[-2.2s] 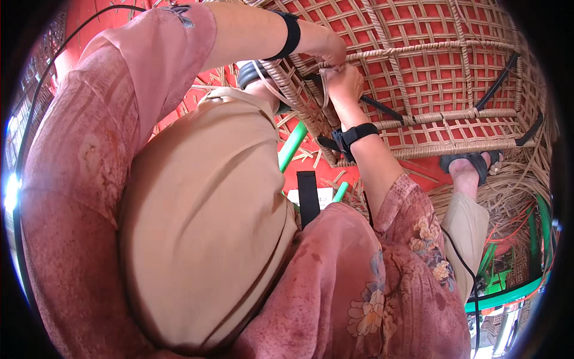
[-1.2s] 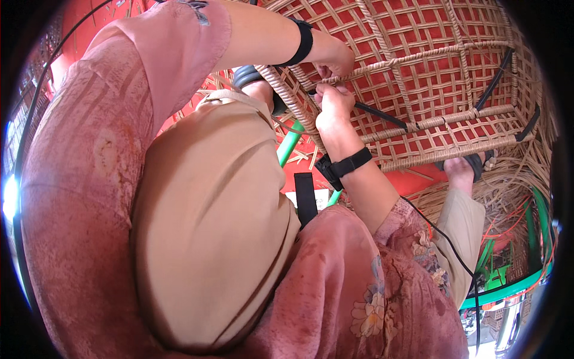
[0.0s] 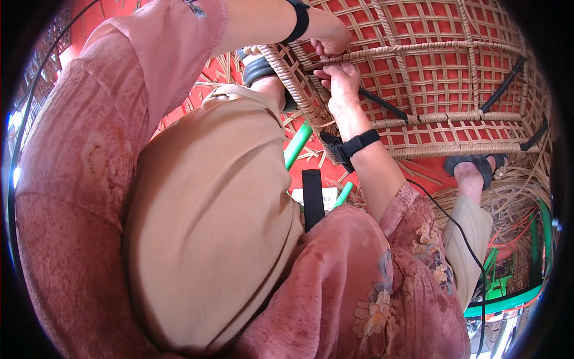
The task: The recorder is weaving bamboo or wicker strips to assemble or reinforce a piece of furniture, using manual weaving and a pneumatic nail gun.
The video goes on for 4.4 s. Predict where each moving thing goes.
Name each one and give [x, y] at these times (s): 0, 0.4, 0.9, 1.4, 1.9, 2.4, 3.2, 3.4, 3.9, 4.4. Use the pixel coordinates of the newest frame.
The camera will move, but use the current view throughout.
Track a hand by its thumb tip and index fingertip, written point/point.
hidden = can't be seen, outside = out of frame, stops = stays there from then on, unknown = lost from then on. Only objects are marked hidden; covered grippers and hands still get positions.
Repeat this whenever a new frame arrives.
thin wicker strip: [325, 61] [322, 61] [321, 60] [316, 58] [319, 59] [298, 34] [323, 120] [326, 113] [331, 102] [340, 123]
left hand: [333, 53]/[332, 54] [317, 56]/[320, 58] [327, 55]/[326, 57] [319, 50]/[318, 53] [307, 52]/[315, 52] [316, 93]/[317, 87] [330, 60]/[325, 53] [331, 59]/[328, 53] [333, 58]/[332, 56] [327, 64]/[332, 59]
right hand: [326, 65]/[327, 60] [323, 68]/[327, 57] [322, 65]/[325, 55] [319, 64]/[322, 58] [323, 65]/[325, 58] [321, 55]/[322, 55] [313, 65]/[320, 61] [321, 67]/[331, 70] [329, 62]/[328, 63] [359, 51]/[350, 50]

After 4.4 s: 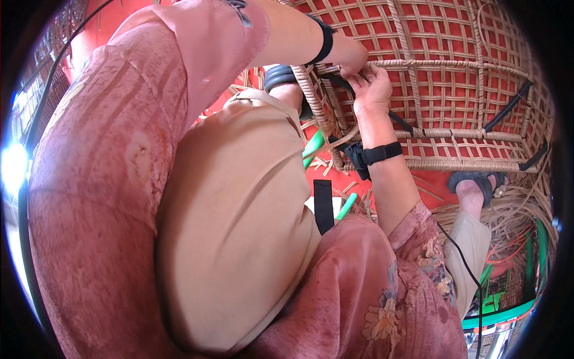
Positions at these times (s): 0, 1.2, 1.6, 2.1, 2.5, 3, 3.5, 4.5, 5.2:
thin wicker strip: [350, 133] [413, 89] [416, 82] [415, 81] [387, 92] [391, 81] [383, 54] [328, 134] [336, 124]
left hand: [341, 75]/[346, 70] [337, 56]/[340, 55] [334, 51]/[339, 55] [348, 54]/[348, 50] [322, 56]/[327, 54] [310, 50]/[313, 52] [334, 73]/[332, 67] [339, 71]/[335, 66] [344, 68]/[342, 68]
right hand: [373, 65]/[365, 64] [374, 53]/[356, 51] [369, 54]/[352, 49] [366, 58]/[352, 55] [346, 60]/[347, 60] [335, 66]/[335, 69] [339, 66]/[336, 67] [336, 74]/[345, 73] [337, 69]/[339, 72]

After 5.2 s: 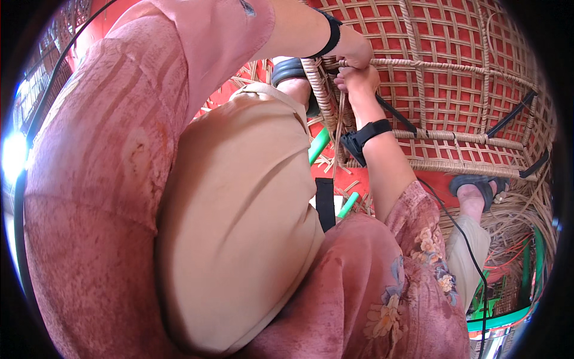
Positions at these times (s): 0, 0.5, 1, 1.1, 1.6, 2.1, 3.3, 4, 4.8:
thin wicker strip: [341, 121] [402, 116] [400, 114] [401, 113] [403, 95] [396, 52] [356, 44] [340, 29] [352, 67]
left hand: [352, 66]/[349, 66] [352, 63]/[352, 63] [367, 51]/[369, 49] [348, 55]/[362, 53] [349, 55]/[354, 50] [341, 49]/[335, 47] [322, 56]/[323, 48] [335, 24]/[346, 16] [296, 51]/[301, 48]
right hand: [344, 67]/[346, 70] [359, 65]/[360, 62] [360, 63]/[356, 59] [359, 64]/[356, 58] [351, 65]/[354, 60] [347, 62]/[348, 65] [346, 48]/[344, 44] [343, 36]/[337, 36] [367, 78]/[371, 83]

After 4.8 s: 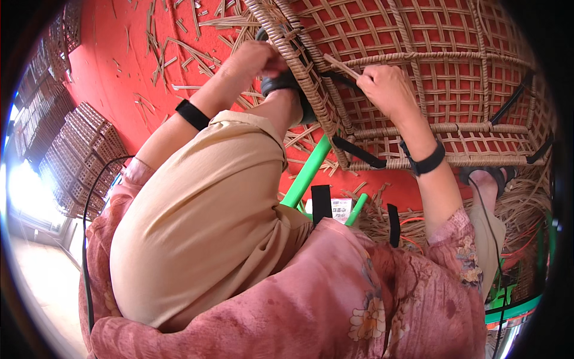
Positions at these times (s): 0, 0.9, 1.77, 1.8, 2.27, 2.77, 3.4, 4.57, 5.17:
woven wicker furniture frame: [422, 76] [422, 76] [422, 76] [422, 76] [422, 76] [422, 76] [422, 76] [429, 85] [405, 66]
thin wicker strip: [344, 68] [334, 85] [336, 89] [336, 88] [297, 93] [249, 95] [273, 96] hidden [304, 79]
left hand: [285, 59]/[290, 54] [310, 99]/[325, 82] [335, 90]/[339, 89] [335, 90]/[339, 89] [283, 97]/[281, 99] [232, 106]/[230, 102] [251, 77]/[254, 70] [311, 98]/[324, 85] [297, 83]/[289, 85]
right hand: [361, 78]/[366, 83] [356, 86]/[361, 91] [355, 93]/[359, 97] [356, 92]/[360, 96] [347, 94]/[341, 83] [336, 104]/[348, 88] [341, 94]/[335, 83] [330, 138]/[345, 120] [349, 163]/[366, 140]

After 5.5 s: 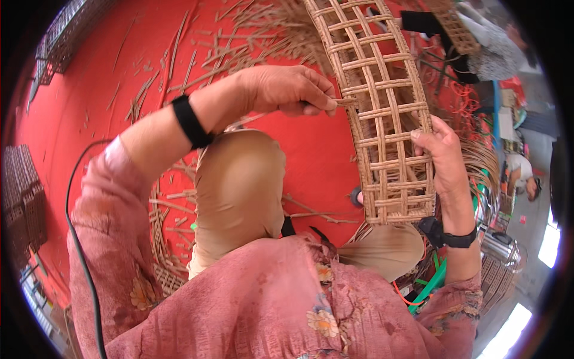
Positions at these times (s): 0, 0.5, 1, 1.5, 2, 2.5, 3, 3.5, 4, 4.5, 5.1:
woven wicker furniture frame: [381, 103] [389, 209] [367, 258] [379, 258] [377, 189] [378, 189] [372, 190] [369, 186] [372, 195] [369, 205] [368, 217]
thin wicker strip: [343, 101] [411, 238] [404, 262] [449, 289] [434, 209] [428, 211] [428, 209] [426, 209] [415, 208] [398, 178] [300, 157]
left hand: [334, 112]/[328, 121] [411, 240]/[400, 249] [413, 273]/[383, 261] [407, 225]/[427, 171] [402, 287]/[418, 246] [407, 291]/[418, 245] [411, 290]/[420, 248] [411, 288]/[420, 250] [408, 248]/[399, 221] [381, 168]/[359, 185] [195, 137]/[183, 171]
right hand: [414, 136]/[411, 116] [443, 240]/[436, 223] [460, 237]/[478, 176] [514, 288]/[504, 264] [451, 215]/[440, 214] [429, 202]/[422, 204] [427, 195]/[425, 197] [426, 194]/[424, 197] [413, 194]/[411, 198] [432, 198]/[428, 186] [432, 220]/[436, 184]

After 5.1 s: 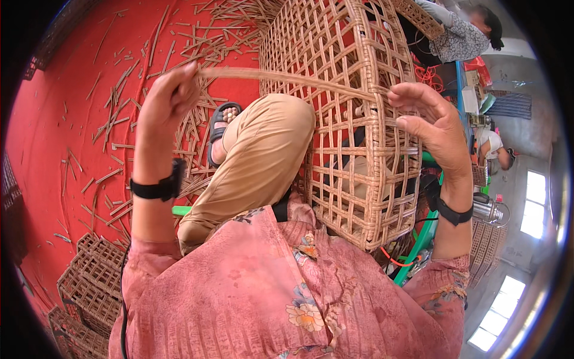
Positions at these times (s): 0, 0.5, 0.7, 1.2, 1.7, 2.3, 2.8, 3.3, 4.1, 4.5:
woven wicker furniture frame: [345, 121] [346, 120] [346, 122] [350, 121] [351, 116] [364, 81] [379, 86] [403, 101] [408, 115] [404, 102]
thin wicker strip: [283, 78] [318, 99] [374, 99] [364, 102] [369, 104] [398, 121] [392, 94] [386, 105] [375, 126] [392, 114]
left hand: [198, 63]/[182, 91] [273, 65]/[268, 46] [377, 102]/[355, 111] [365, 93]/[355, 115] [368, 96]/[356, 120] [400, 119]/[385, 137] [396, 91]/[383, 106] [386, 93]/[378, 99] [388, 104]/[383, 116] [390, 115]/[383, 125]
right hand: [403, 119]/[397, 90] [389, 127]/[389, 95] [389, 130]/[391, 93] [430, 174]/[445, 137] [419, 212]/[415, 198] [453, 147]/[451, 137] [447, 122]/[442, 115] [445, 127]/[441, 119] [428, 241]/[432, 250] [423, 246]/[428, 248]

